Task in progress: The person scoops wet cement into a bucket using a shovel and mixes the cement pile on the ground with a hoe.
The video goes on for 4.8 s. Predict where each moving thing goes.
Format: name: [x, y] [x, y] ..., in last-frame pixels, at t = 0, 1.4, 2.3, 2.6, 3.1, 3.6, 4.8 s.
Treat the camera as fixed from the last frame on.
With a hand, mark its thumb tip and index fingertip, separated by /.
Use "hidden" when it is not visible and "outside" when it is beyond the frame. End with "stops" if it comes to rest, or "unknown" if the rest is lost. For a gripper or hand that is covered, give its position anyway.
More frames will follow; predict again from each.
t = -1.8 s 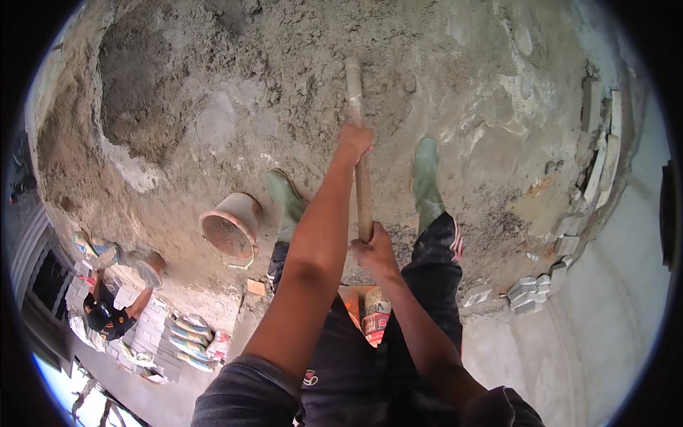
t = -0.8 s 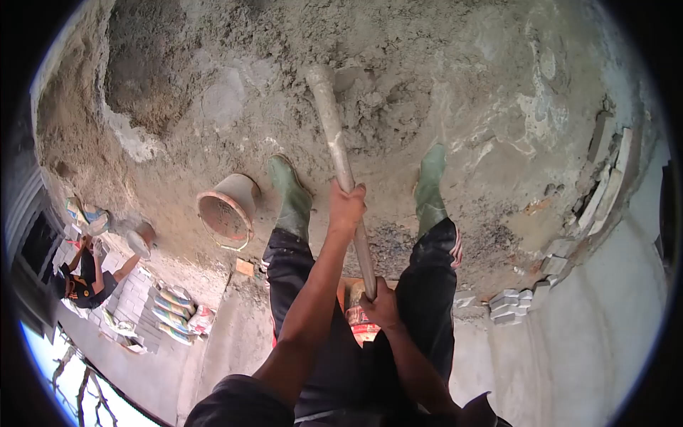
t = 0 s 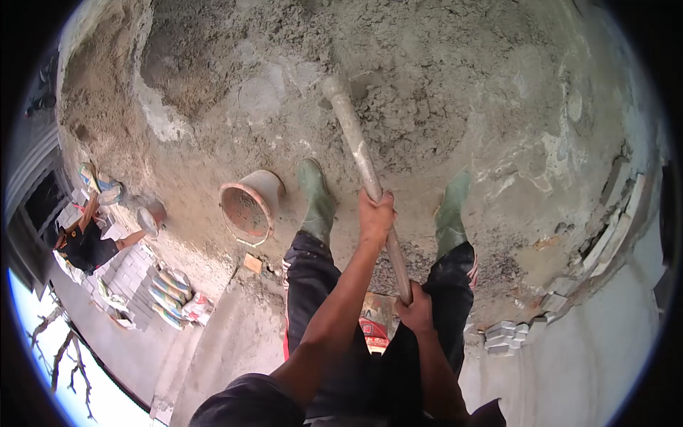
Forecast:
wooden-handled hoe: [365, 171] [396, 186] [500, 93] [420, 172] [542, 97] [425, 184] [380, 189]
left hand: [387, 184]/[379, 185] [425, 198]/[422, 204] [502, 96]/[492, 92] [428, 173]/[418, 170] [549, 100]/[537, 80] [427, 210]/[415, 195] [431, 258]/[416, 254]
right hand: [396, 292]/[402, 276] [459, 325]/[469, 298] [433, 184]/[447, 176] [365, 283]/[374, 277] [464, 182]/[476, 174] [362, 298]/[371, 292] [418, 336]/[428, 326]

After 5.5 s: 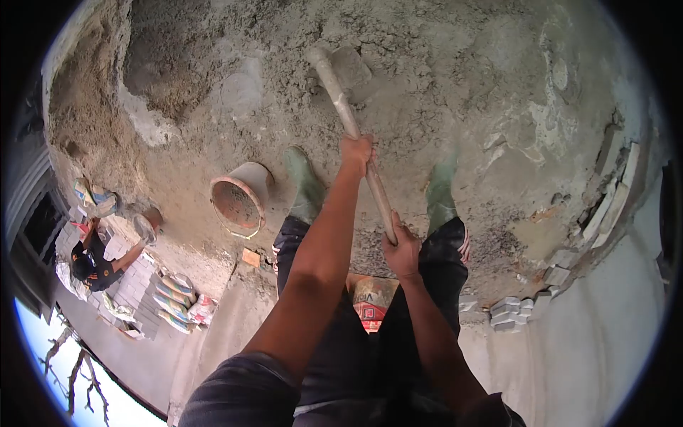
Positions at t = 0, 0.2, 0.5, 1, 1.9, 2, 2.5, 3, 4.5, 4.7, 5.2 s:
wooden-handled hoe: [351, 126] [326, 76] [389, 113] [250, 82] [392, 149] [385, 135] [328, 128] [311, 126] [290, 133] [295, 130] [316, 127]
left hand: [369, 131]/[364, 132] [339, 50]/[336, 62] [401, 115]/[386, 113] [268, 68]/[264, 79] [409, 143]/[410, 153] [390, 129]/[391, 140] [300, 264]/[280, 261] [268, 253]/[256, 250] [290, 263]/[280, 258] [290, 263]/[280, 257] [287, 268]/[277, 262]
right hand: [388, 227]/[395, 201] [373, 181]/[380, 146] [402, 220]/[417, 189] [350, 181]/[344, 144] [455, 258]/[460, 226] [437, 223]/[440, 197] [359, 141]/[371, 132] [348, 118]/[361, 110] [320, 123]/[333, 115] [329, 117]/[345, 108] [373, 159]/[386, 143]

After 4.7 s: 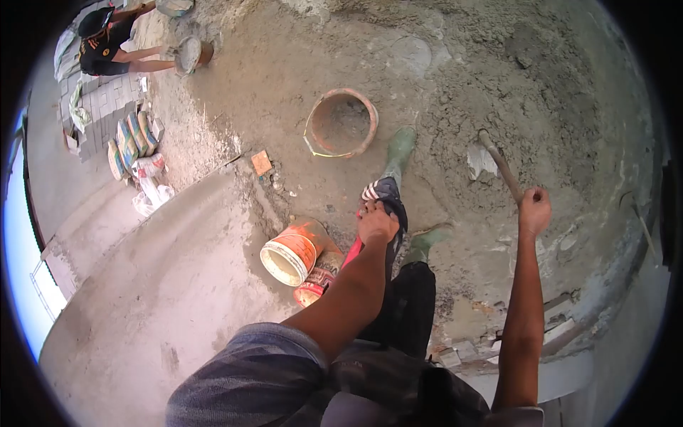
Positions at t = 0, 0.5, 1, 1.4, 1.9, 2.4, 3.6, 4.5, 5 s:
wooden-handled hoe: [502, 165] [503, 172] [479, 193] [472, 221] [475, 154] [482, 180] [382, 130] [504, 184] [398, 197]
left hand: [392, 216]/[377, 203] [386, 217]/[373, 204] [467, 193]/[453, 191] [485, 236]/[480, 240] [484, 156]/[479, 158] [482, 166]/[475, 169] [419, 129]/[406, 128] [501, 166]/[500, 175] [395, 172]/[397, 182]
right hand: [531, 189]/[533, 190] [516, 216]/[524, 215] [454, 270]/[463, 265] [454, 313]/[465, 302] [444, 237]/[457, 225] [469, 242]/[482, 229] [439, 217]/[442, 205] [492, 231]/[496, 219] [435, 321]/[445, 287]

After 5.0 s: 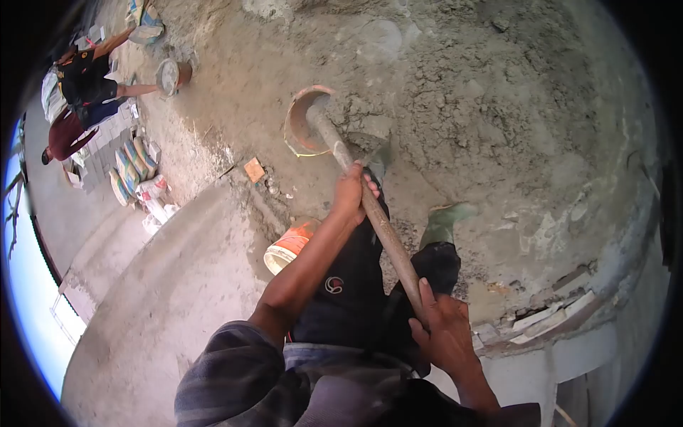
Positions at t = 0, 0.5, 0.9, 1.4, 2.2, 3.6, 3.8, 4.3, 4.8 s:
wooden-handled hoe: [361, 187] [310, 139] [447, 139] [436, 208] [349, 207] [435, 102] [431, 101] [437, 106] [439, 107]
left hand: [361, 160]/[366, 171] [355, 137]/[349, 138] [449, 125]/[446, 129] [441, 196]/[440, 203] [399, 220]/[394, 216] [367, 211]/[346, 201] stops
right hand: [415, 318]/[421, 280] [431, 197]/[429, 182] [461, 221]/[467, 199] [435, 316]/[449, 279] [453, 251]/[453, 242] [473, 94]/[478, 95] [462, 92]/[467, 94] [469, 102]/[473, 102] [473, 108]/[476, 108]

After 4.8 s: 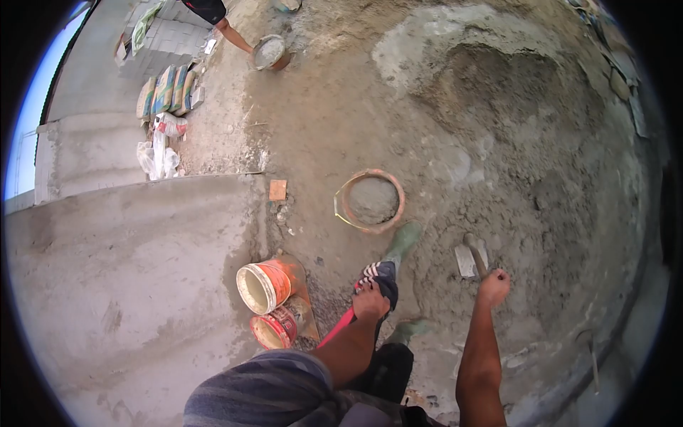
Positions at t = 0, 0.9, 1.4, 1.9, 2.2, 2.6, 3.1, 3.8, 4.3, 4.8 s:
wooden-handled hoe: [477, 258] [487, 264] [481, 263] [479, 260] [480, 259] [479, 259] [479, 258] [478, 258] [488, 269] [485, 262]

